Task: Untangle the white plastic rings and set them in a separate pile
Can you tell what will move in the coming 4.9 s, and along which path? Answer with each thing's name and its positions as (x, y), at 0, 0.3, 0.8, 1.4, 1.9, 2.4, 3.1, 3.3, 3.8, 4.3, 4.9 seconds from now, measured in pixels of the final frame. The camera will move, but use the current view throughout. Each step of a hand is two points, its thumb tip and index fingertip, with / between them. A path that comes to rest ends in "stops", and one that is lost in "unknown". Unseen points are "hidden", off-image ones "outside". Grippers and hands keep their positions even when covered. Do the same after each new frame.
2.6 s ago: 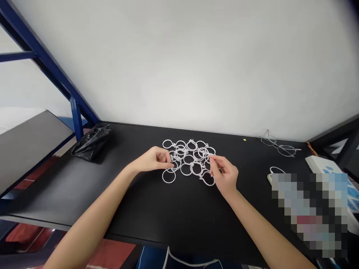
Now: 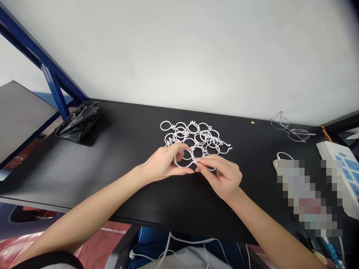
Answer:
white plastic ring: (183, 158) (181, 161) (182, 170) (185, 172) (185, 180) (183, 175) hidden hidden hidden (130, 149) (130, 149)
left hand: (192, 173)/(187, 151) (194, 179)/(188, 154) (195, 178)/(189, 165) (198, 180)/(193, 168) (201, 187)/(194, 176) (196, 181)/(189, 168) (161, 131)/(155, 130) (150, 130)/(146, 132) (144, 133)/(144, 131) (167, 134)/(167, 134) (184, 152)/(182, 154)
right hand: (199, 164)/(194, 162) (196, 167)/(192, 167) (197, 175)/(193, 172) (201, 177)/(199, 176) (202, 184)/(200, 187) (201, 180)/(197, 179) (208, 167)/(206, 170) (208, 166)/(206, 169) (209, 167)/(207, 170) (209, 174)/(204, 176) (204, 174)/(210, 158)

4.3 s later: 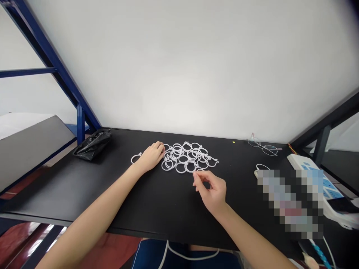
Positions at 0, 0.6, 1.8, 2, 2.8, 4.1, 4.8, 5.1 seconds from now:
white plastic ring: hidden (176, 152) (180, 171) (180, 173) (178, 175) (179, 175) (168, 164) (167, 163)
left hand: (164, 151)/(164, 152) (178, 161)/(176, 162) (187, 178)/(187, 167) (186, 178)/(186, 168) (189, 183)/(186, 173) (192, 188)/(186, 174) (176, 161)/(171, 162) (176, 159)/(171, 162)
right hand: (196, 174)/(193, 177) (193, 176)/(196, 161) (190, 179)/(185, 176) (189, 180)/(185, 178) (190, 182)/(185, 180) (190, 178)/(189, 187) (187, 181)/(187, 187) (189, 179)/(188, 185)

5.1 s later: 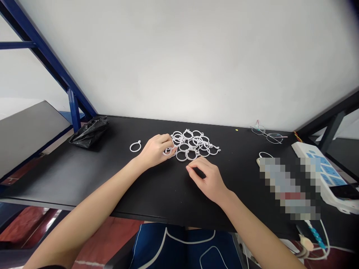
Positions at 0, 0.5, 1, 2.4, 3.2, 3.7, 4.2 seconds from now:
white plastic ring: (168, 150) (166, 145) hidden hidden hidden (141, 147) (141, 147)
left hand: (176, 147)/(171, 150) (175, 144)/(168, 147) (161, 132)/(164, 130) (154, 141)/(156, 140) (151, 138)/(156, 135) (189, 164)/(186, 165) (186, 161)/(185, 162)
right hand: (190, 167)/(189, 173) (192, 164)/(188, 166) (188, 169)/(184, 165) (191, 164)/(185, 165) (192, 164)/(187, 167) (193, 165)/(189, 169) (190, 166)/(187, 165)

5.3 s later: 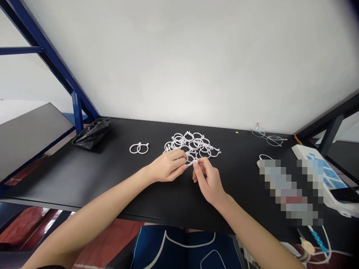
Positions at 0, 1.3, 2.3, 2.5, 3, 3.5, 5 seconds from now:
white plastic ring: (188, 159) (188, 160) (184, 162) (183, 162) (182, 162) stops
left hand: (186, 165)/(183, 170) (186, 166)/(184, 169) (187, 171)/(193, 151) (187, 169)/(190, 154) (188, 169)/(185, 162) (188, 170)/(187, 159) (186, 161)/(183, 169)
right hand: (194, 165)/(195, 170) (195, 164)/(191, 169) (192, 168)/(187, 170) (193, 168)/(187, 170) (192, 168)/(187, 171) (191, 168)/(187, 170) (188, 171)/(195, 181)

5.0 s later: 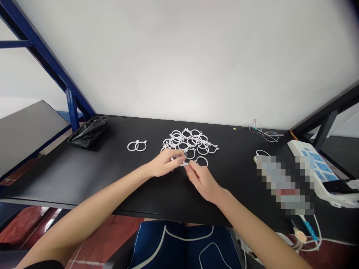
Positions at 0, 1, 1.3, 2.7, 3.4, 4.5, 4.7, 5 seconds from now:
white plastic ring: (179, 161) (180, 162) (180, 162) (160, 139) (151, 141) (150, 145) stops
left hand: (185, 158)/(182, 165) (185, 157)/(181, 166) (184, 156)/(181, 166) (164, 135)/(159, 139) (157, 140)/(147, 141) (154, 141)/(147, 140) (154, 141)/(149, 138) (154, 141)/(150, 138)
right hand: (187, 167)/(193, 177) (185, 168)/(191, 179) (185, 168)/(190, 179) (193, 160)/(193, 165) (196, 165)/(193, 165) (197, 166)/(193, 169) stops

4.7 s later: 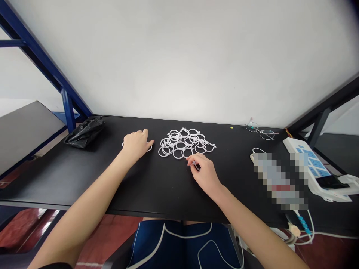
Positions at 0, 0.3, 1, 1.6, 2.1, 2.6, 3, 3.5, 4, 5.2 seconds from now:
white plastic ring: (197, 161) (197, 161) (196, 163) (196, 163) (197, 161) (191, 161) (188, 159) (186, 161) (184, 164) (182, 160)
left hand: (152, 140)/(146, 137) (152, 140)/(147, 137) (156, 143)/(154, 142) (161, 147)/(161, 148) (173, 147)/(173, 143) (189, 169)/(194, 167) (190, 164)/(186, 169) (189, 167)/(185, 171) (189, 175)/(186, 163) (187, 169)/(185, 158)
right hand: (195, 164)/(190, 167) (195, 164)/(190, 168) (194, 164)/(189, 167) (194, 165)/(187, 161) (193, 159)/(192, 152) (189, 161)/(194, 150) (188, 160)/(193, 151) (188, 161)/(185, 162) (191, 159)/(189, 161) (195, 157)/(190, 162)

